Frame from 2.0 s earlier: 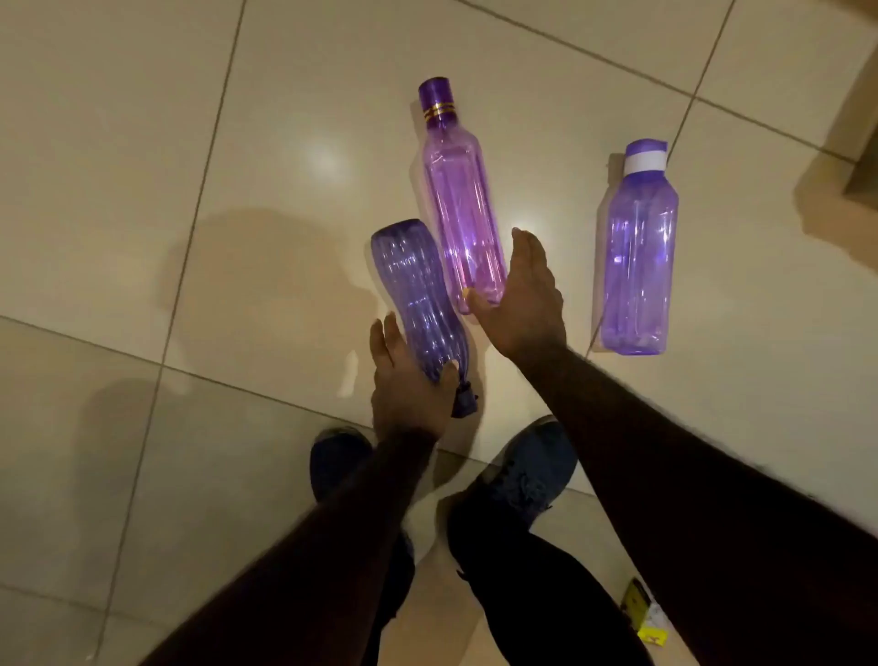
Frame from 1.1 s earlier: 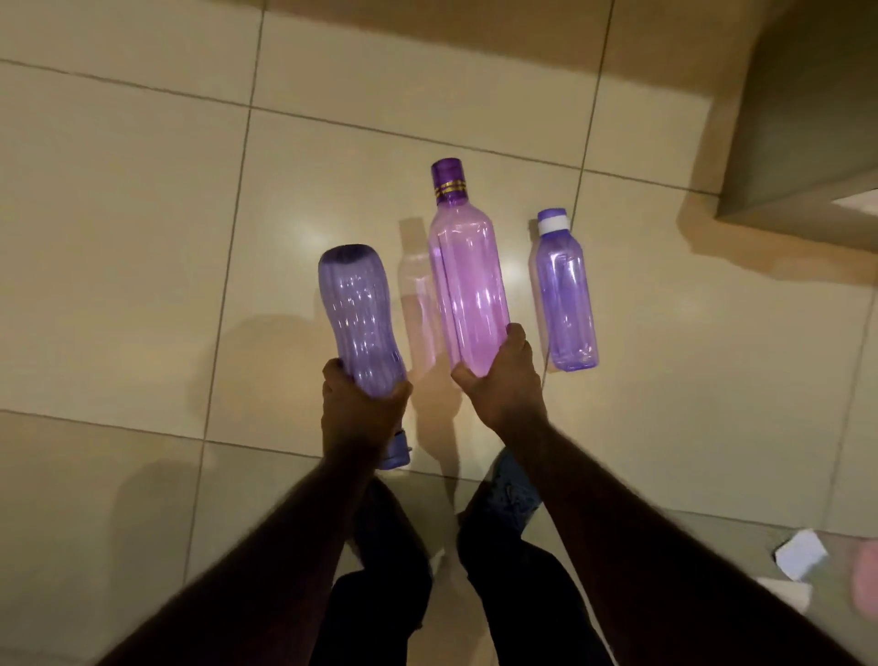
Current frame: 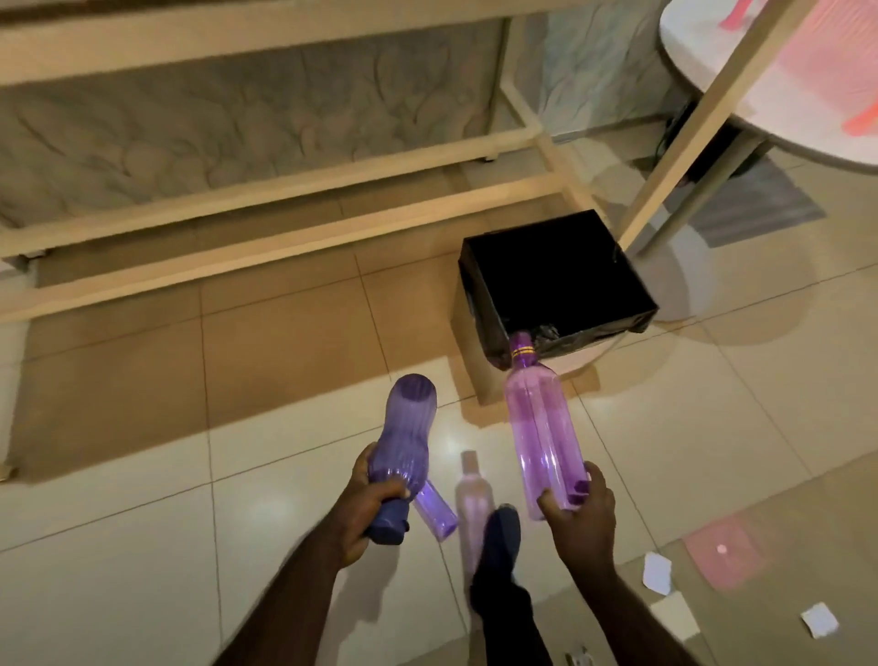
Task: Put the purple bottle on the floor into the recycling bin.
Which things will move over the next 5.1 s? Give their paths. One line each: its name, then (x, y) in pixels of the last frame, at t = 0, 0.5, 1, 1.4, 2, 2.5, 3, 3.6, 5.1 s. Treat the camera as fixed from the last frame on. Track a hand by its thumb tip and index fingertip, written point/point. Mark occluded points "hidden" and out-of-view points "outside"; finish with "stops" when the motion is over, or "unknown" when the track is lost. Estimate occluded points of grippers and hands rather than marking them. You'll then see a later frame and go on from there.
dark purple curvy bottle: (403, 450) (516, 315) (534, 318) (535, 333) (516, 328) stops
magenta bottle with gold-banded cap: (545, 428) (606, 310) (576, 306) (549, 324) (558, 320) stops
purple bottle with white-banded cap: (434, 507) (434, 507) (434, 507) (434, 507) (434, 507) (434, 507) (434, 507) (422, 485) (521, 370)
left hand: (407, 492)/(391, 447) (533, 330)/(512, 295) (542, 308)/(531, 301) (540, 316)/(536, 318) (544, 319)/(545, 316) (446, 415)/(441, 396) (401, 470)/(396, 451) (403, 468)/(397, 451) (476, 334)/(466, 319)
right hand: (535, 493)/(570, 462) (607, 334)/(645, 318) (578, 310)/(604, 288) (554, 321)/(568, 300) (551, 326)/(551, 322) (488, 431)/(487, 420) (443, 494)/(450, 480) (423, 515)/(446, 498) (545, 396)/(569, 370)

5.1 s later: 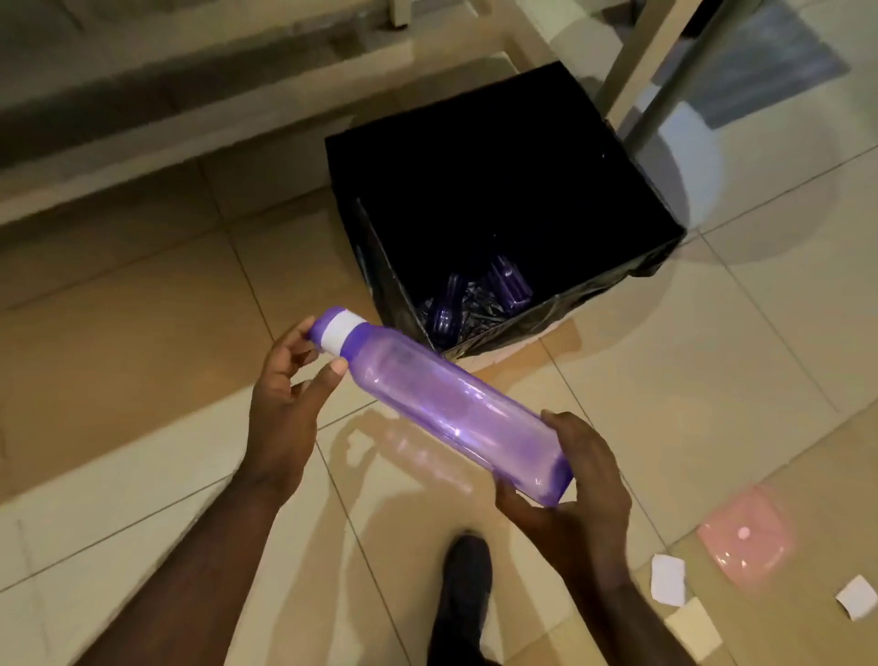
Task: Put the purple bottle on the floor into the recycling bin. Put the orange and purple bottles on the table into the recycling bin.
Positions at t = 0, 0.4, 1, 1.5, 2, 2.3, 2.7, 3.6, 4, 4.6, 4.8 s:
purple bottle with white-banded cap: (446, 406) (519, 245) (483, 279) (471, 323) (471, 323) (471, 323) hidden hidden hidden hidden hidden
left hand: (336, 354)/(321, 317) (459, 328)/(410, 250) (448, 327)/(409, 254) (454, 319)/(413, 260) (324, 391)/(243, 174) unknown
right hand: (495, 475)/(542, 410) (531, 283)/(588, 245) (484, 279)/(512, 240) (498, 303)/(513, 269) (602, 358)/(607, 221) unknown

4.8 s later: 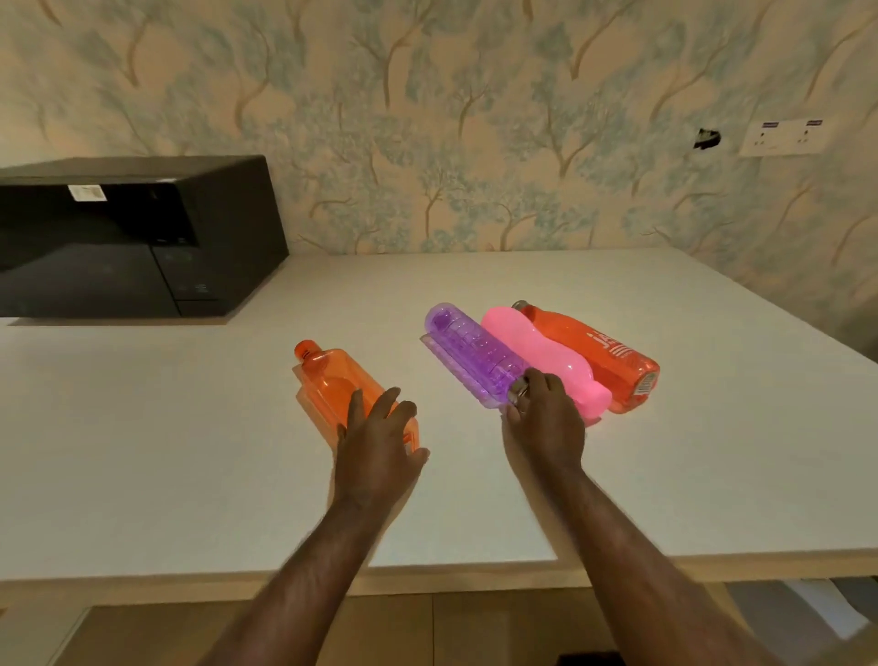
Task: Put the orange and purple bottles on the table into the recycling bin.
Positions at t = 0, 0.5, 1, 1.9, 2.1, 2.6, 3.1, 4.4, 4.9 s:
square orange bottle with orange cap: (350, 391) (345, 399) (356, 391) (779, 646) outside outside outside outside outside
textured purple bottle with steel cap: (476, 352) (469, 363) (466, 366) outside outside outside outside outside outside
left hand: (427, 447)/(412, 404) (411, 454)/(396, 412) (392, 488)/(377, 434) outside outside outside outside outside outside
right hand: (506, 402)/(519, 378) (498, 413)/(509, 394) (496, 451)/(514, 430) outside outside outside outside outside outside

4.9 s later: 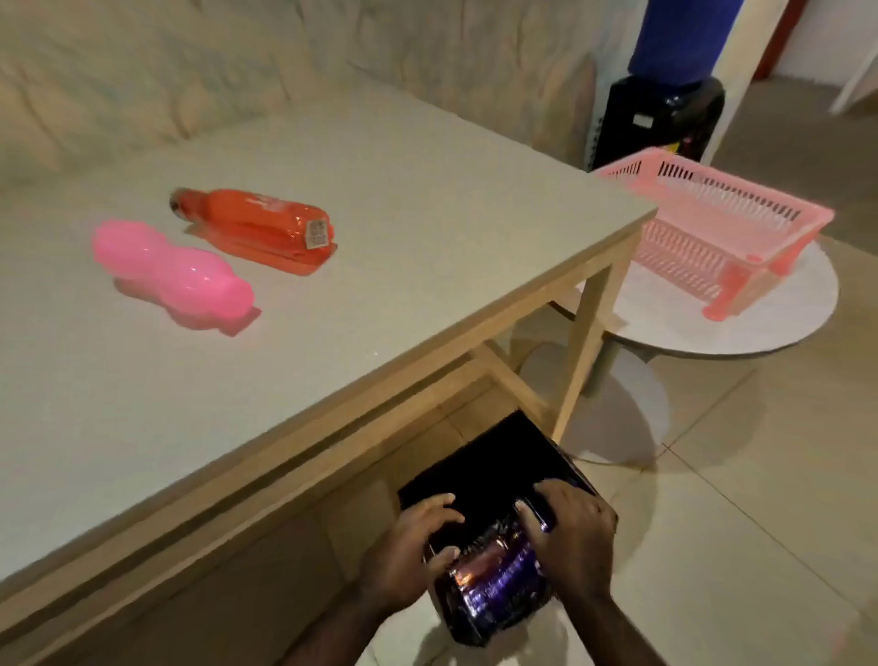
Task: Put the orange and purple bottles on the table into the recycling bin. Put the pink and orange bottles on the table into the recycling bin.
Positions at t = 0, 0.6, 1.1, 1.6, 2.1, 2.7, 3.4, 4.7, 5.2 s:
pink curvy bottle: (173, 272) (173, 272) (173, 272) (173, 272) (181, 248) (205, 235) (506, 162) (485, 527) (480, 545)
red-orange bottle with steel cap: (257, 224) (257, 224) (257, 224) (257, 224) (259, 220) (297, 174) (700, 112) (562, 529) (530, 545)
left hand: (459, 551)/(469, 523) (376, 454)/(376, 422) (251, 296)/(220, 250) (256, 284)/(221, 229) (262, 294)/(246, 253) (275, 296)/(258, 251) (554, 292)/(549, 246) (503, 564)/(505, 537) (494, 567)/(500, 544)
right hand: (522, 512)/(534, 493) (455, 347)/(468, 321) (338, 281)/(346, 244) (284, 264)/(292, 201) (273, 255)/(291, 197) (307, 228)/(336, 163) (674, 241)/(779, 210) (557, 554)/(592, 530) (534, 549)/(551, 518)

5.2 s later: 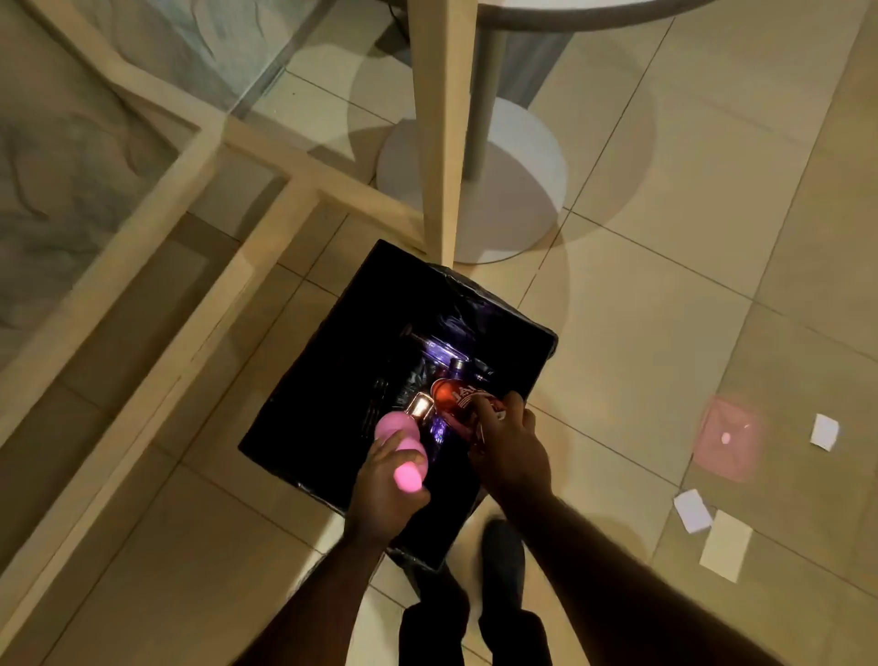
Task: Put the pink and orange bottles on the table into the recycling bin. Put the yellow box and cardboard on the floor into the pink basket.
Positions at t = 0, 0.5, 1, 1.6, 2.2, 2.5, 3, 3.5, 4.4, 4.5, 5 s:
red-orange bottle with steel cap: (461, 405) (429, 407) (429, 407) (429, 407) (429, 407) hidden hidden hidden hidden hidden hidden
small yellow box: hidden hidden hidden (698, 664) (698, 664) (698, 664) (698, 664) (698, 664) (698, 664) (698, 664) (690, 646)
left hand: (424, 497)/(422, 461) (417, 484)/(415, 458) (421, 558)/(430, 531) outside outside outside outside outside outside/(728, 663) outside/(717, 655) (683, 657)/(682, 627)
right hand: (469, 446)/(481, 393) (464, 469)/(469, 427) (550, 596)/(557, 535) outside outside outside outside outside outside/(818, 642) (788, 651)/(792, 623) (735, 587)/(751, 580)

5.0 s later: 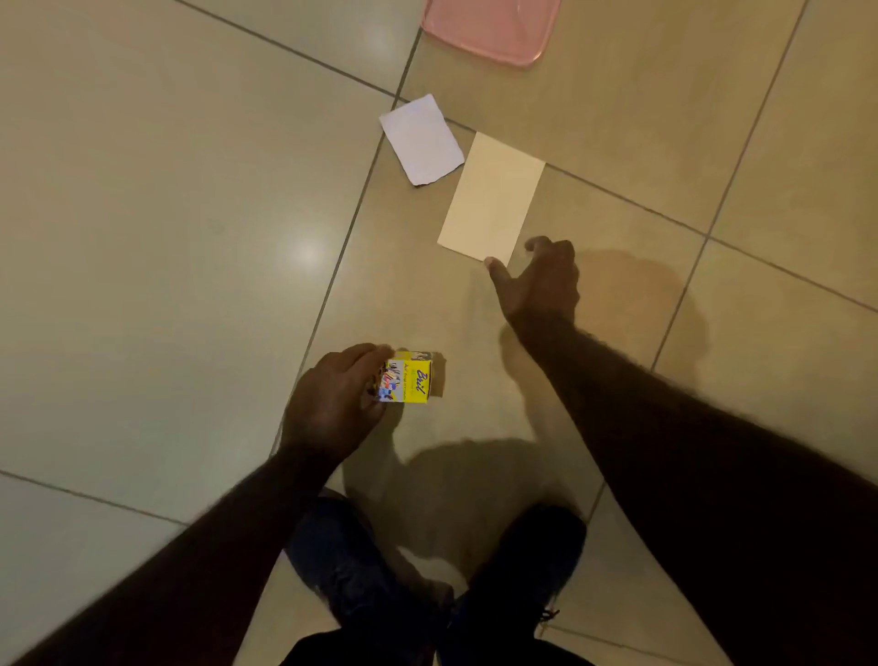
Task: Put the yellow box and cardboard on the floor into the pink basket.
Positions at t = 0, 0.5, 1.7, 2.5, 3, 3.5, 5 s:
small yellow box: (405, 379) (323, 319) hidden hidden hidden hidden hidden
left hand: (382, 397)/(384, 347) (320, 352)/(297, 303) unknown
right hand: (490, 258)/(529, 248) (467, 226)/(527, 254) unknown

